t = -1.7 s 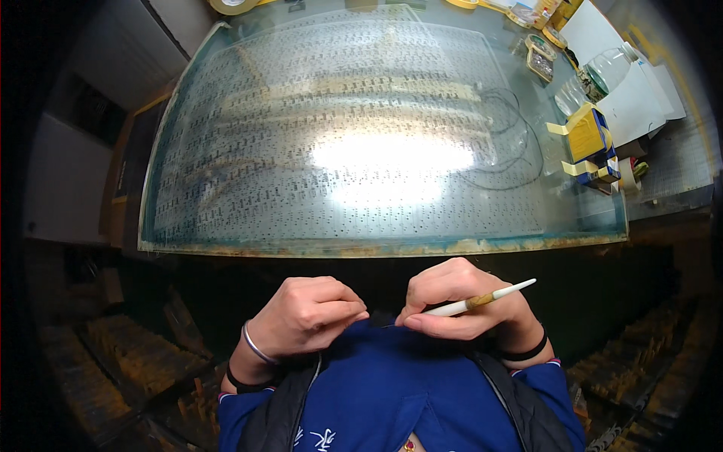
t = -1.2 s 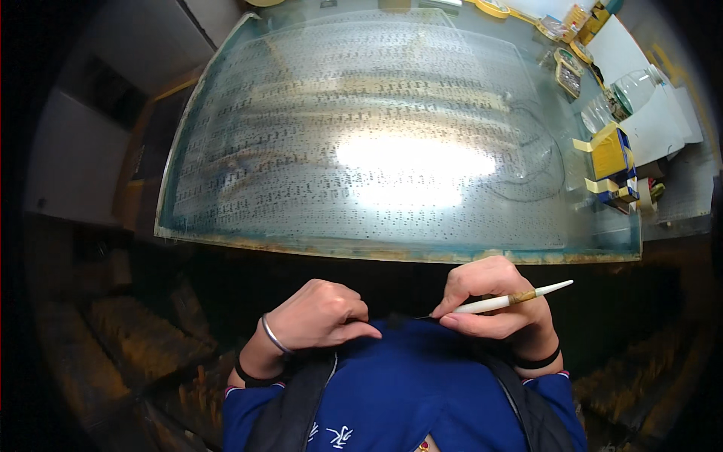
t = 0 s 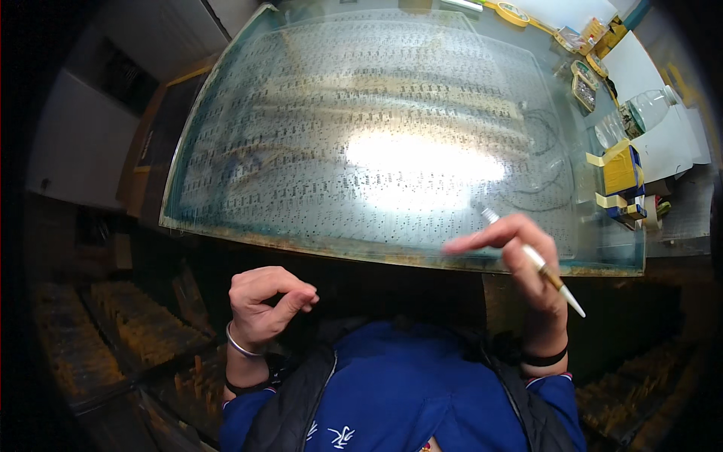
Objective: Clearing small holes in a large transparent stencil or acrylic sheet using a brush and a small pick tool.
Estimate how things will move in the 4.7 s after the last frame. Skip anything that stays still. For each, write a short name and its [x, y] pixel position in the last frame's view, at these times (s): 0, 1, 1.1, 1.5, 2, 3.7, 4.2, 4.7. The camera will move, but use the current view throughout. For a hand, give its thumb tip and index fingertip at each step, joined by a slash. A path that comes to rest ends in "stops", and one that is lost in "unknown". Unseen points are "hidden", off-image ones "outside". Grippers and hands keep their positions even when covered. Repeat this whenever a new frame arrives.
white-handled pick tool: [540, 264] [516, 264] [518, 272] [542, 219] [581, 258] [597, 244] [581, 227] [600, 228]
large transparent perforated sheet: [378, 133] [388, 131] [392, 130] [389, 114] [392, 114] [392, 122] [406, 79] [397, 99]
left hand: [311, 287]/[310, 288] [211, 220]/[226, 208] [211, 211]/[223, 198] [238, 215]/[231, 189] [221, 223]/[217, 195] [238, 230]/[232, 202] [239, 227]/[233, 200] [233, 233]/[226, 205]
right hand: [504, 252]/[472, 235] [490, 254]/[494, 240] [491, 261]/[495, 249] [530, 195]/[536, 178] [570, 212]/[539, 188] [592, 201]/[583, 188] [575, 194]/[578, 176] [591, 198]/[582, 174]

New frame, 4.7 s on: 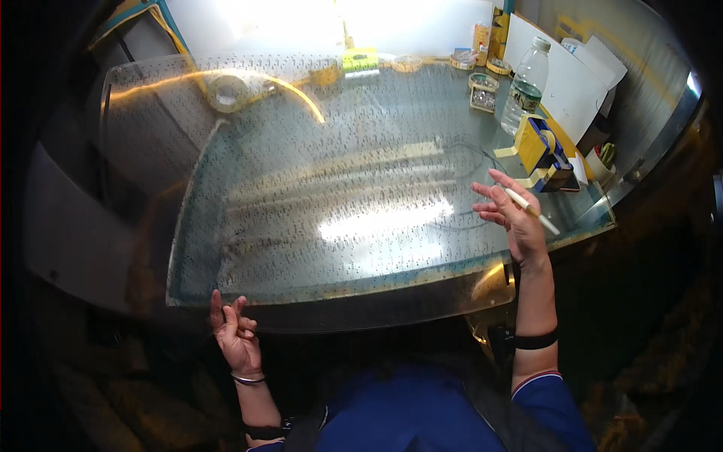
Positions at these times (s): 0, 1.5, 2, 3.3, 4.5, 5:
white-handled pick tool: [526, 207] [532, 239] [531, 239] [539, 236] [534, 237] [544, 228]
large transparent perforated sheet: [316, 181] [326, 159] [324, 155] [284, 165] [291, 163] [279, 195]
left hand: [222, 310]/[214, 290] [211, 306]/[198, 288] [215, 305]/[202, 287] [222, 303]/[211, 280] [216, 310]/[205, 289] [216, 297]/[208, 271]
right hand: [496, 186]/[492, 172] [495, 223]/[486, 208] [492, 222]/[485, 207] [505, 215]/[501, 200] [497, 212]/[492, 199] [511, 198]/[506, 180]

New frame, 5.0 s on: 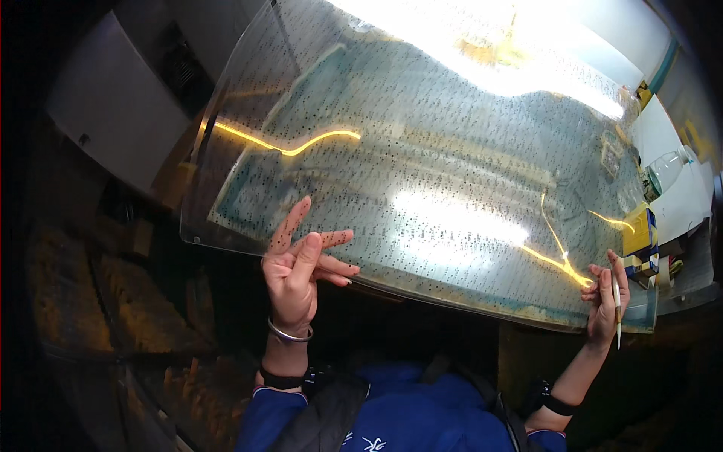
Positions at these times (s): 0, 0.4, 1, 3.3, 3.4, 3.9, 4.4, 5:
white-handled pick tool: [618, 307] [617, 308] [621, 310] [559, 282] [558, 282] [557, 283] [580, 282] [577, 282]
large transparent perforated sheet: [435, 156] [427, 157] [435, 183] [440, 188] [444, 191] [449, 186] [451, 163] [473, 184]
left hand: [311, 233]/[307, 197] [310, 238]/[305, 200] [272, 234]/[264, 206] [388, 277]/[379, 276] [390, 308]/[367, 309] [390, 306]/[407, 267] [381, 266]/[384, 243] [467, 312]/[481, 269]
right hand: [609, 268]/[610, 249] [609, 269]/[610, 251] [614, 275]/[615, 259] [535, 257]/[542, 230] [535, 256]/[542, 230] [535, 256]/[542, 231] [574, 239]/[582, 220] [558, 244]/[565, 226]

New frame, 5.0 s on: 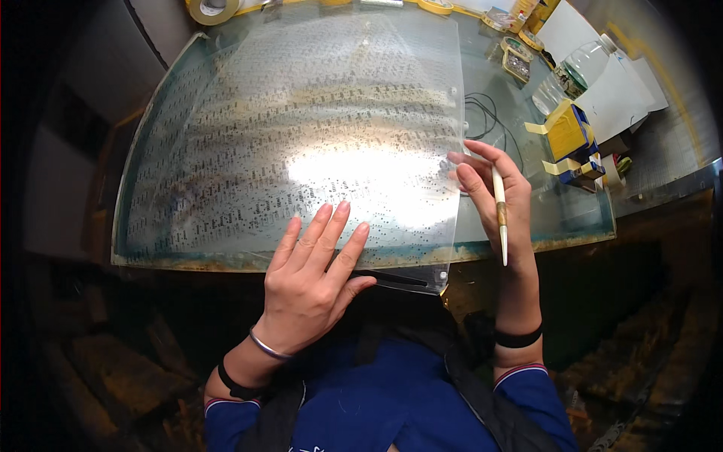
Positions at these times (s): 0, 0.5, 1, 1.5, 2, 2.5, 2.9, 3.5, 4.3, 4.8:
white-handled pick tool: [500, 208] [517, 209] [501, 216] [495, 213] [515, 196] [503, 208] [500, 236] [499, 250] [475, 227] [477, 244]
large transparent perforated sheet: [322, 130] [317, 132] [310, 136] [309, 137] [311, 140] [309, 140] [302, 145] [299, 141] [301, 143] [293, 143]
left hand: [368, 282]/[363, 228] [385, 279]/[373, 220] [371, 272]/[367, 221] [374, 279]/[367, 223] [367, 281]/[355, 207] [281, 282]/[265, 233] [282, 276]/[268, 234] [284, 278]/[271, 234] [290, 280]/[278, 236] [290, 278]/[279, 238]
right hand: [460, 168]/[466, 144] [494, 154]/[488, 127] [439, 207]/[439, 201] [434, 205]/[437, 207] [465, 171]/[460, 170] [448, 193]/[447, 190] [444, 259]/[444, 258] [453, 255]/[436, 261] [418, 218]/[411, 211] [424, 259]/[417, 256]

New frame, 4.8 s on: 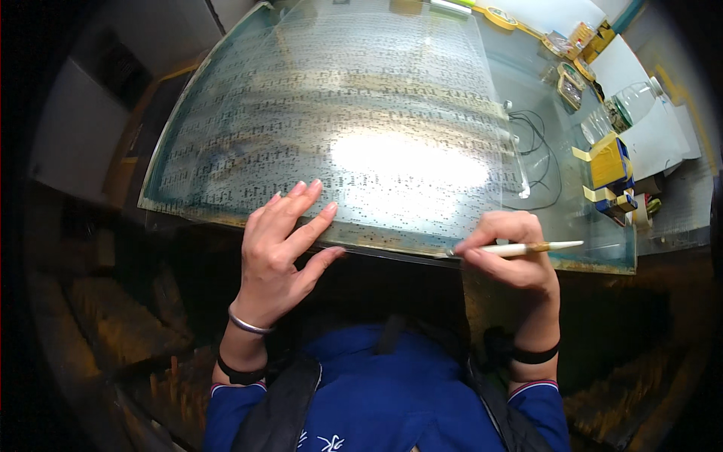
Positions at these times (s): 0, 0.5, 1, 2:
white-handled pick tool: [522, 249] [570, 233] [572, 242] [573, 240]
large transparent perforated sheet: [364, 119] [365, 115] [386, 111] [365, 109]
left hand: [333, 251]/[333, 208] [337, 287]/[334, 267] [280, 212]/[322, 237] [219, 182]/[233, 170]
right hand: [471, 254]/[464, 250] [566, 184]/[548, 169] [576, 189]/[555, 176] [570, 190]/[553, 176]

